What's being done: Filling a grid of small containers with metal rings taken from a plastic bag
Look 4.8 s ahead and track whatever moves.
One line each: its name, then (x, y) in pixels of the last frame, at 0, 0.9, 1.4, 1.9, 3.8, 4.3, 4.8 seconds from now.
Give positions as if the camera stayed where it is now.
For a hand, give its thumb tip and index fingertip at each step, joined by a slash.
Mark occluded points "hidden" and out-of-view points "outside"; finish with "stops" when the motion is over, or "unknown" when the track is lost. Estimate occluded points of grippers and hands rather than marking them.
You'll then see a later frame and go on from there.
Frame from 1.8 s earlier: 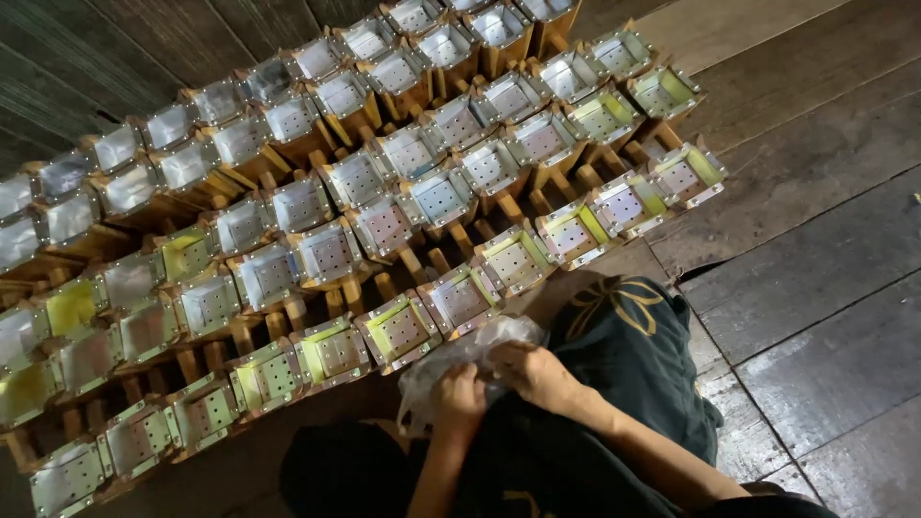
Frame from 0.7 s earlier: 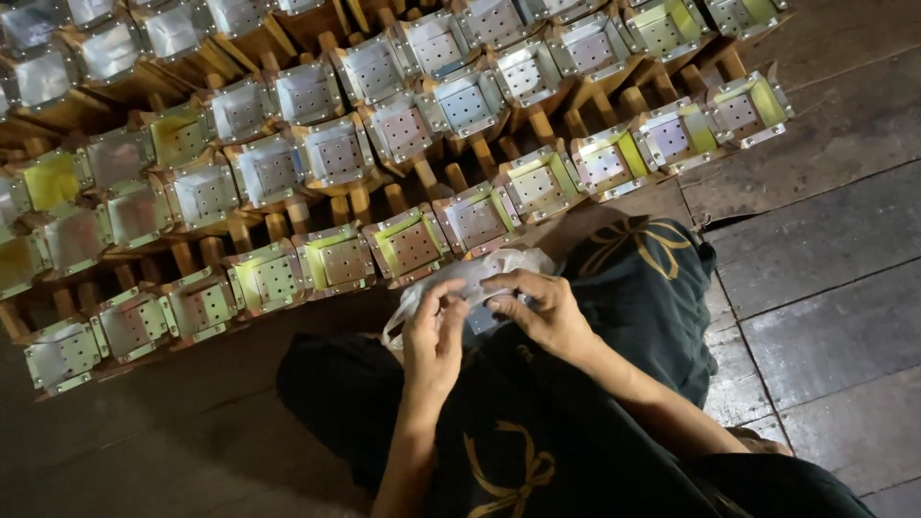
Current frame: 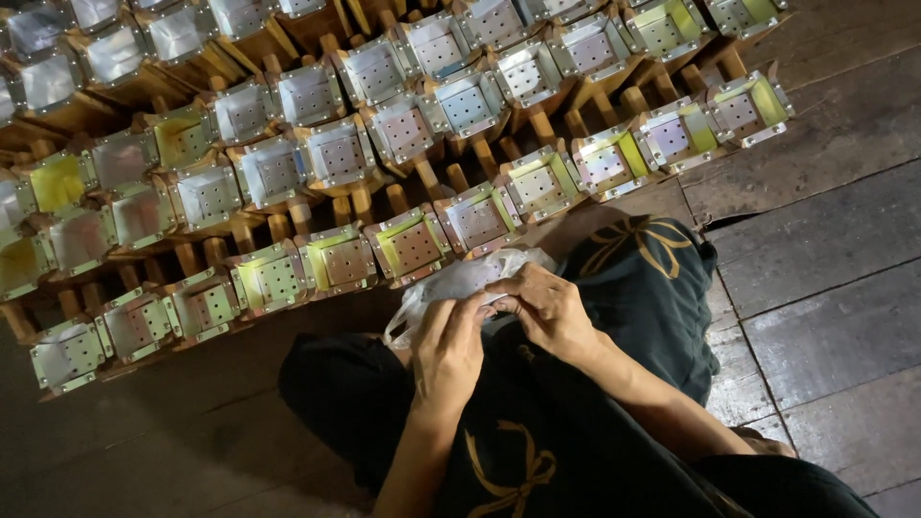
clear plastic bag: (463, 285) (463, 285) (463, 285) (463, 285) hidden hidden (489, 278)
perforated silver metal plate: (486, 301) (481, 275) (491, 268) (489, 260) hidden outside outside
left hand: (480, 302)/(481, 293) (467, 282)/(457, 279) (482, 274)/(477, 254) (473, 261)/(477, 255) unknown
right hand: (492, 303)/(486, 294) (483, 293)/(496, 271) (489, 273)/(489, 263) (493, 252)/(492, 254) outside outside (508, 302)/(506, 305)

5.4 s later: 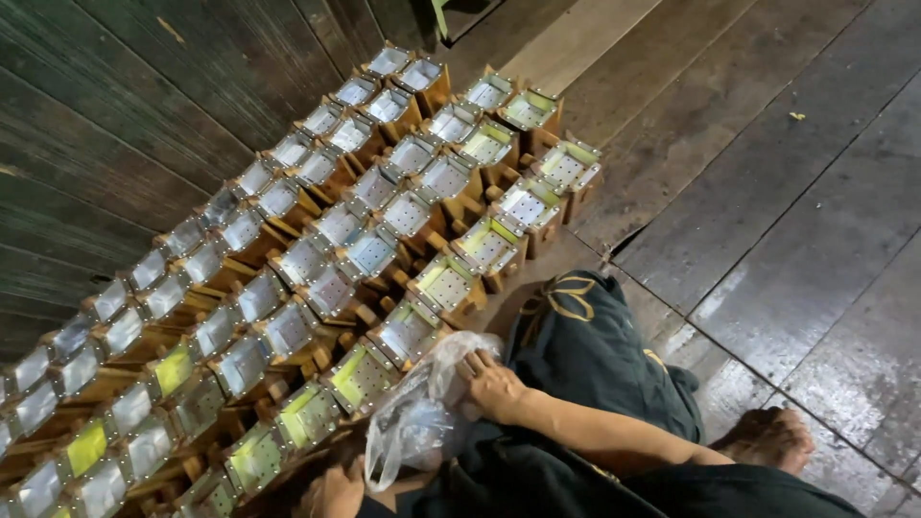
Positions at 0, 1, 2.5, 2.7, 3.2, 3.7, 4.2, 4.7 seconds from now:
clear plastic bag: (424, 407) (439, 390) (436, 382) (436, 385) (454, 382) (444, 384) (414, 382) (414, 382)
left hand: (359, 462)/(343, 482) (451, 459)/(447, 464) (449, 426)/(449, 444) (451, 420)/(446, 417) (451, 424)/(449, 436) (449, 426)/(444, 437) (465, 403)/(426, 374) (455, 407)/(416, 384)
right hand: (466, 411)/(457, 365) (461, 398)/(466, 386) (454, 368)/(454, 368) (465, 393)/(458, 388) (471, 400)/(465, 388) (454, 404)/(440, 378) (445, 395)/(439, 357) (445, 373)/(443, 347)

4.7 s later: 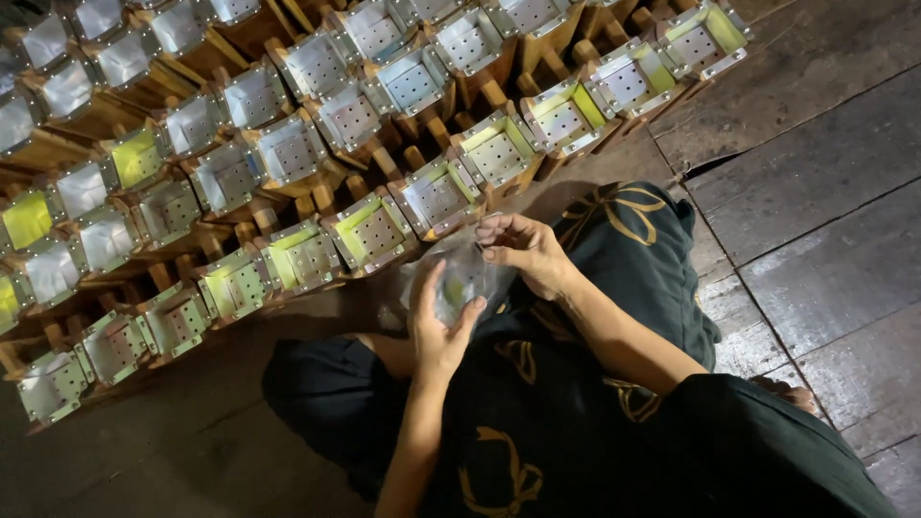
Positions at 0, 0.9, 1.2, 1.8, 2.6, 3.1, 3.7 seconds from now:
left hand: (484, 298)/(443, 260) (451, 281)/(447, 269) (448, 283)/(447, 268) (448, 281)/(453, 274) (449, 286)/(448, 275) (455, 281)/(450, 263) (454, 278)/(459, 272)
right hand: (480, 258)/(482, 226) (475, 271)/(467, 234) (464, 276)/(456, 253) (459, 280)/(458, 274) (465, 287)/(455, 247) (464, 283)/(458, 258) (463, 278)/(460, 269)

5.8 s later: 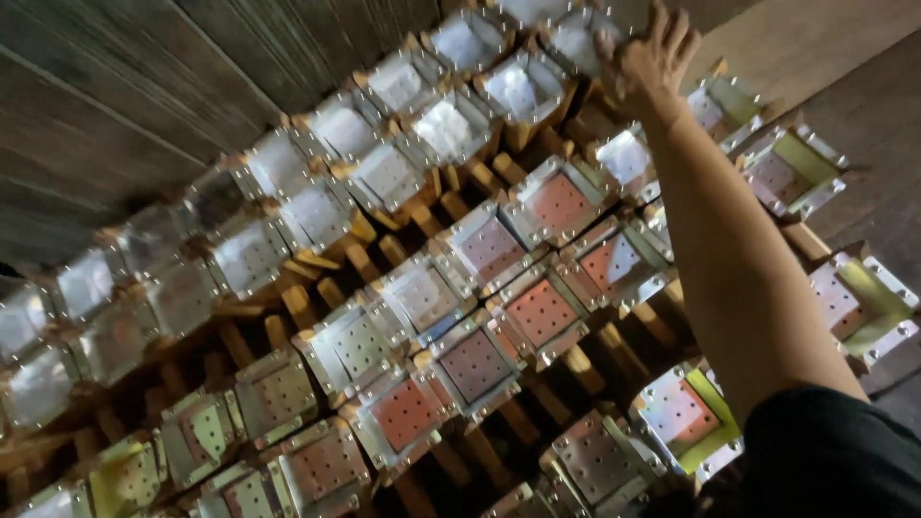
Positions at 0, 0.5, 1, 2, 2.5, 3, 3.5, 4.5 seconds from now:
right hand: (597, 29)/(617, 72) (695, 110)/(673, 124) outside outside outside outside outside outside

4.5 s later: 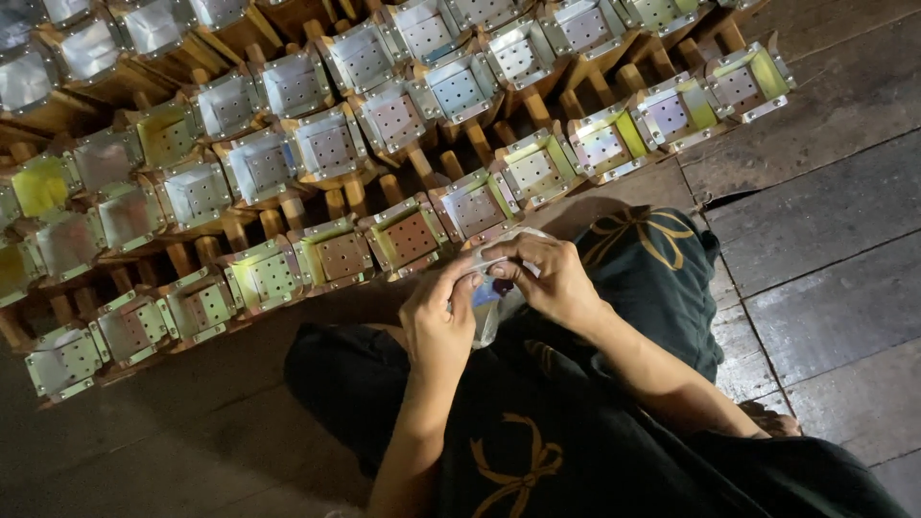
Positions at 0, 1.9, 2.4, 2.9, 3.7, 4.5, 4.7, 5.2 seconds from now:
perforated silver metal plate: (489, 268) outside outside hidden hidden hidden hidden hidden
right hand: (488, 269)/(485, 260) outside outside (512, 176)/(502, 181) (481, 287)/(489, 291) (487, 318)/(488, 297) (502, 323)/(503, 306) (473, 331)/(465, 314)

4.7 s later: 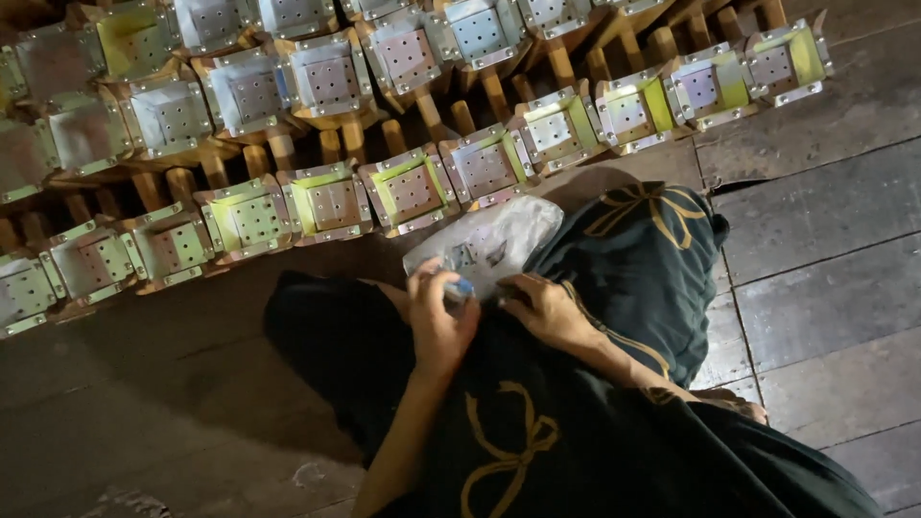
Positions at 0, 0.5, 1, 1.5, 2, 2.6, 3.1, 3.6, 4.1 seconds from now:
perforated metal plate with yellow-green back: hidden (471, 294) (459, 292) (490, 259) (477, 289) (476, 282) (474, 278) (446, 247) (440, 228)
left hand: (472, 293)/(456, 278) (485, 315)/(437, 258) (479, 321)/(457, 253) (470, 325)/(437, 264) (462, 295)/(451, 266) (462, 289)/(460, 272) (464, 279)/(465, 267) (444, 263)/(411, 233) (421, 237)/(420, 218)
right hand: (500, 295)/(502, 278) (477, 303)/(470, 284) (479, 318)/(480, 317) (519, 276)/(517, 268) (485, 288)/(479, 266) (484, 281)/(475, 267) (469, 276)/(469, 271) (459, 256)/(462, 236) (440, 234)/(438, 215)

